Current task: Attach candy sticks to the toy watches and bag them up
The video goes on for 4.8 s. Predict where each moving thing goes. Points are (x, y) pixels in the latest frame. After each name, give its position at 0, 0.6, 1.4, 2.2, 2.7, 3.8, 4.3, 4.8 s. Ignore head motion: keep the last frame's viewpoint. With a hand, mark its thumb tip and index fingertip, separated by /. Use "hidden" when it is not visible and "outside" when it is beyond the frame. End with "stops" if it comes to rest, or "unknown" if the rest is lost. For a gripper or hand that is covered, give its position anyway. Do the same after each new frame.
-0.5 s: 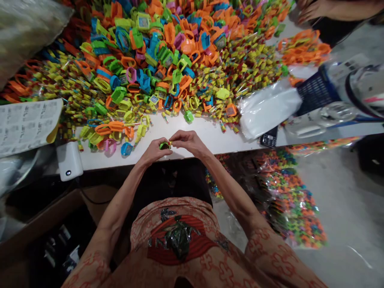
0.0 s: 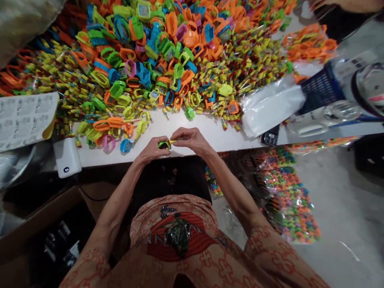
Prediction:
green toy watch: (164, 145) (164, 152) (120, 133) hidden hidden hidden hidden hidden
yellow toy watch: hidden hidden hidden hidden hidden hidden (121, 102) (133, 115)
left hand: (172, 153)/(168, 149) (170, 152)/(167, 154) (126, 131)/(125, 132) (135, 119)/(138, 118) (125, 117)/(128, 116) (147, 121)/(149, 122) (117, 118)/(122, 112) unknown
right hand: (172, 144)/(172, 140) (170, 151)/(169, 150) (151, 127)/(150, 122) (160, 121)/(159, 118) (137, 121)/(134, 122) (175, 129)/(178, 129) (179, 132)/(181, 131) (176, 131)/(179, 132)

